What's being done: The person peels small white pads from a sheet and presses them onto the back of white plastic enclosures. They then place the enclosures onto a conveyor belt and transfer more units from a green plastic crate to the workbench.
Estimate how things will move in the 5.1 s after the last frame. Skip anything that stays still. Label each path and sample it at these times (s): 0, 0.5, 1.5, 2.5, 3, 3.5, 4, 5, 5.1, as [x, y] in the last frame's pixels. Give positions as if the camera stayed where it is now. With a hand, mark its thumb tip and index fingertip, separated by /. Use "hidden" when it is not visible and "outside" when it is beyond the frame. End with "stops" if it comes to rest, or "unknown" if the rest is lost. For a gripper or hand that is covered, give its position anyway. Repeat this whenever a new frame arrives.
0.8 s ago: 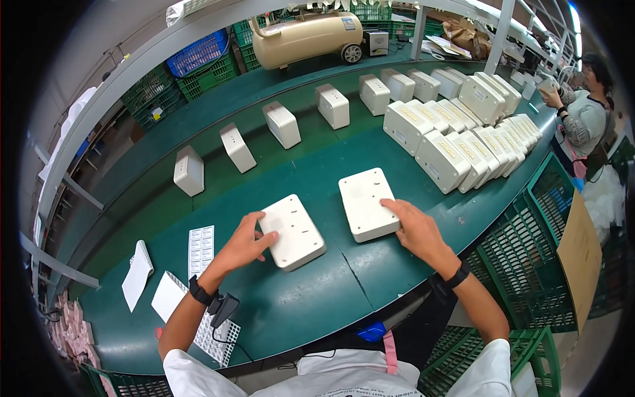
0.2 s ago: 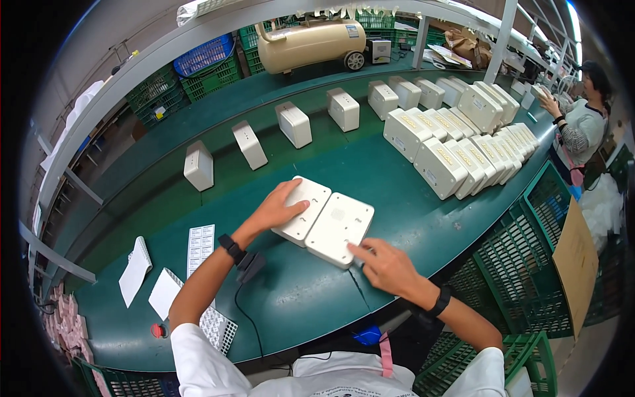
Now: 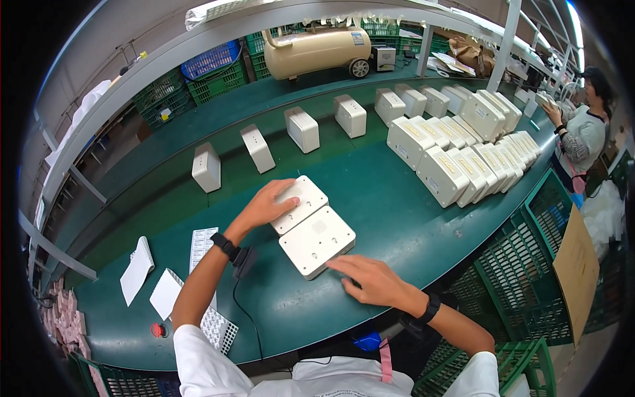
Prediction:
white plastic enclosure: [298, 203] [286, 196] [281, 192] stops
white plastic enclosure: [316, 242] [294, 237] stops
white plastic enclosure: hidden hidden hidden outside outside outside outside [309, 258] [299, 264]
white plastic enclosure: hidden hidden hidden outside outside outside outside [420, 268] [410, 265]
left hand: [298, 203]/[293, 180] [272, 210]/[267, 191] [323, 211]/[319, 203] [465, 298]/[472, 290] outside outside outside [306, 250]/[307, 236] [295, 257]/[296, 243]
right hand: [345, 283]/[332, 262] [316, 256]/[324, 214] [525, 331]/[527, 325] outside outside outside outside [446, 281]/[434, 283] [436, 273]/[425, 277]

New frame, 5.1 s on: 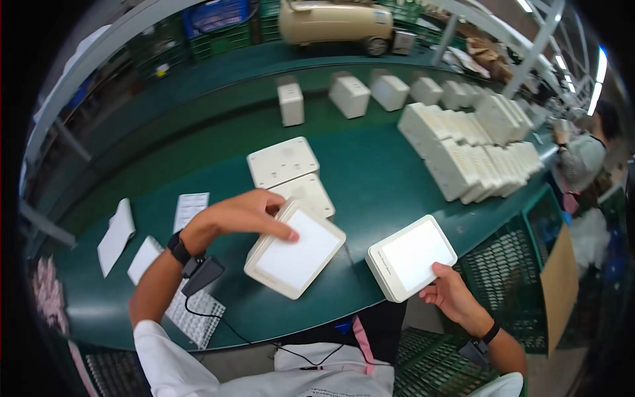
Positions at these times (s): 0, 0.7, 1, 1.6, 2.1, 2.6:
white plastic enclosure: [296, 248] [294, 287] [297, 281] [271, 289] [246, 299] [190, 198]
white plastic enclosure: [412, 258] [367, 231] [398, 211] [382, 234] [373, 239] [364, 167]
left hand: [291, 239]/[290, 222] [294, 274]/[285, 258] [280, 308]/[253, 273] [295, 325]/[245, 259] [244, 334]/[195, 282] [192, 229]/[156, 192]
right hand: [436, 269]/[421, 270] [385, 231]/[380, 244] [407, 224]/[411, 205] [400, 256]/[390, 244] [398, 260]/[376, 225] [373, 194]/[371, 153]

